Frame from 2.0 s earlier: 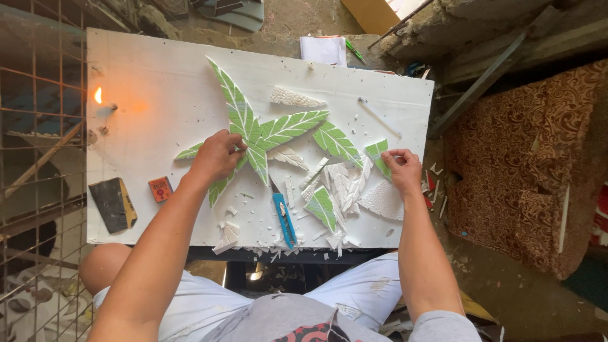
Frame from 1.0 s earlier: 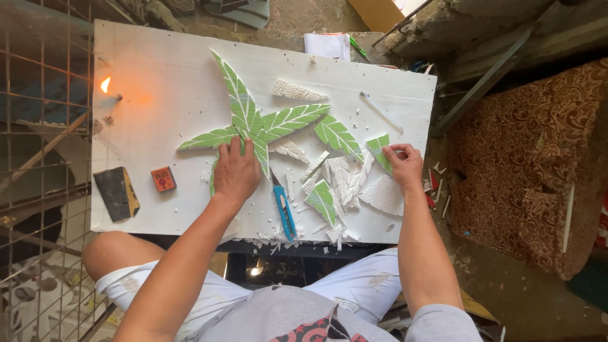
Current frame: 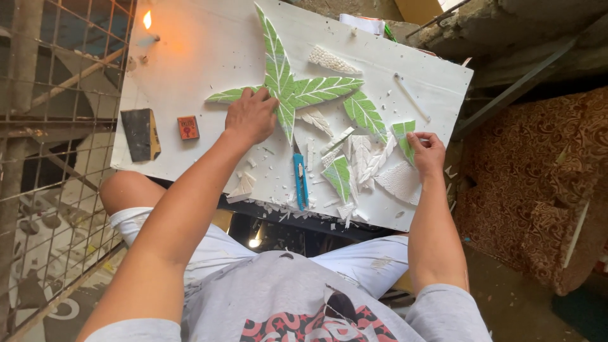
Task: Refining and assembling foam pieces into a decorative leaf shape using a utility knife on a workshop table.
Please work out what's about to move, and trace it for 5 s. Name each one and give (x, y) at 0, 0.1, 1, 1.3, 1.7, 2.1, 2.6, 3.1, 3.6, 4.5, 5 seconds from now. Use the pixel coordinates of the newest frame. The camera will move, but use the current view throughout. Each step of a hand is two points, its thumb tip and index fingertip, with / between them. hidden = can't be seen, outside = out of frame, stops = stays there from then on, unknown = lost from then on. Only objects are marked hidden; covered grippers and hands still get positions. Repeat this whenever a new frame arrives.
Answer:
left hand: (268, 114)/(272, 109) (269, 117)/(272, 109) (267, 123)/(273, 107) (263, 116)/(273, 106) (266, 114)/(275, 107) (266, 118)/(276, 104) (267, 116)/(277, 106) (268, 119)/(278, 106) (267, 122)/(267, 100) (276, 102)/(271, 96) (276, 102)/(271, 99)
right hand: (405, 135)/(413, 135) (406, 134)/(414, 135) (406, 133)/(414, 134) (406, 134)/(413, 135) (406, 134)/(414, 135) (408, 134)/(415, 135) (408, 133)/(418, 132) (296, 120)/(296, 104) (284, 116)/(285, 101) (288, 111)/(294, 94) (368, 134)/(371, 119)

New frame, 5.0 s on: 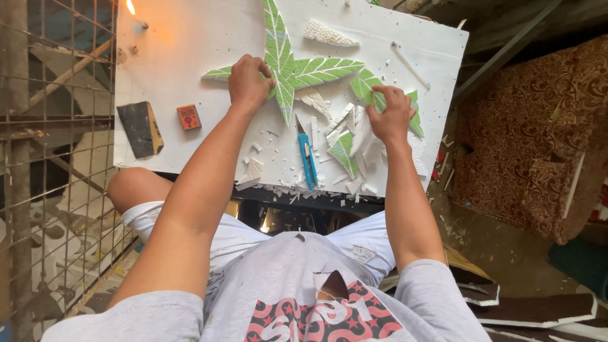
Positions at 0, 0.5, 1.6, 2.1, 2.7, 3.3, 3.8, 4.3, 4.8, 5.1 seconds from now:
broad green veined foam leaf: (368, 87) (386, 90) (386, 97) stops
right hand: (370, 106)/(372, 90) (357, 113)/(354, 101) (349, 124)/(353, 118) (369, 107)/(372, 101) (412, 78)/(424, 71) (409, 86)/(421, 72) (406, 86)/(425, 71) (408, 90)/(426, 72) (319, 99)/(321, 98) (287, 107)/(294, 111)

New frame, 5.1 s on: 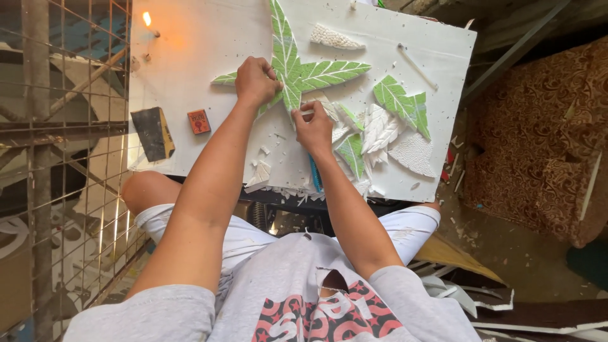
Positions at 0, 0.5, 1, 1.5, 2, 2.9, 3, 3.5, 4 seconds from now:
left hand: (281, 87)/(273, 81) (281, 87)/(274, 81) (281, 88)/(277, 82) (281, 88)/(273, 76) (280, 87)/(270, 65) (282, 86)/(265, 67) stops
right hand: (294, 109)/(301, 113) (294, 109)/(299, 107) (294, 109)/(299, 107) (322, 143)/(324, 138) (328, 163)/(327, 182) (332, 156)/(324, 180) (332, 155)/(323, 180) (332, 152)/(325, 182) (350, 117)/(358, 110)

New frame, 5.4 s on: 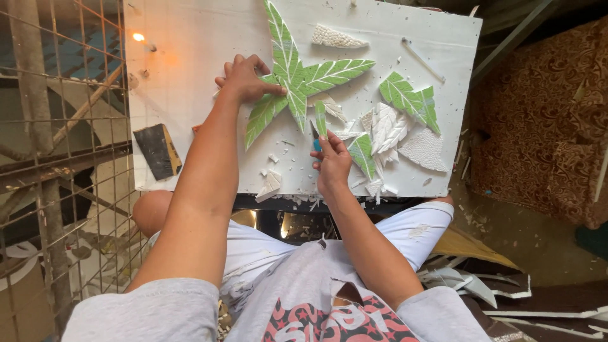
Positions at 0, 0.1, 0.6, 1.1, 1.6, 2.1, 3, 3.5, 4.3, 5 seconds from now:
narrow green foam stem: (320, 120) (313, 120) (284, 136) (284, 125) (281, 126) (280, 125) (284, 128) (284, 128) (283, 134) (357, 108)
right hand: (321, 137)/(325, 132) (313, 141)/(318, 133) (282, 153)/(290, 150) (283, 139)/(288, 139) (275, 140)/(288, 144) (274, 137)/(281, 145) (276, 147)/(290, 149) (312, 174)/(319, 181) (280, 153)/(290, 158) (343, 130)/(356, 141)

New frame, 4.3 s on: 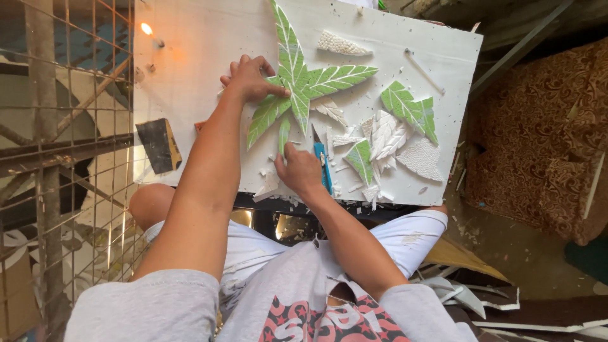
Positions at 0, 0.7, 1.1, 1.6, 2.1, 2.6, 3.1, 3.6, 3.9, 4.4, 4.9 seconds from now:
short pointed green foam leaflet: (301, 108) (301, 108) (301, 108) (296, 105) (294, 104) (297, 107) (294, 104) (299, 158) stops
narrow green foam stem: (283, 136) (357, 114) stops
translucent glue stick: (425, 72) (425, 72) (425, 72) (425, 72) (425, 72) (425, 72) (425, 72) (425, 72) (415, 66) (320, 59) (177, 49)
left hand: (293, 93)/(273, 78) (293, 93)/(274, 78) (292, 98)/(269, 80) (288, 99)/(269, 78) (285, 98)/(270, 89) (279, 114)/(270, 87) (279, 115)/(270, 89) (276, 119)/(269, 89) (274, 119)/(268, 89) (275, 118)/(269, 88) (267, 109)/(256, 81)
right hand: (279, 155)/(289, 160) (343, 135)/(354, 147) (341, 145)/(345, 151) (297, 113)/(296, 98) (294, 111)/(290, 98) (298, 122)/(292, 99) (299, 128)/(299, 109) (354, 127)/(359, 120) (418, 80)/(427, 71) (440, 69)/(440, 65) (202, 57)/(203, 55)

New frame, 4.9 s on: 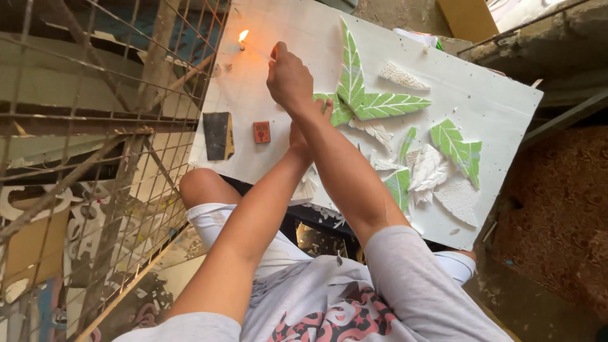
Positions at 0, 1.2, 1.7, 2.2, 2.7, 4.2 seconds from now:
translucent glue stick: (257, 52) (256, 48) (256, 54) (302, 58) (354, 128) (349, 138)
left hand: (318, 120)/(313, 93) (253, 167)/(245, 144) (315, 113)/(306, 92) (324, 118)/(317, 101) (332, 124)/(325, 101) (332, 131)/(324, 102)
right hand: (275, 63)/(276, 61) (269, 58)/(269, 62) (269, 67)/(269, 65) (309, 72)/(306, 67) (354, 138)/(354, 130) (347, 144)/(346, 137)

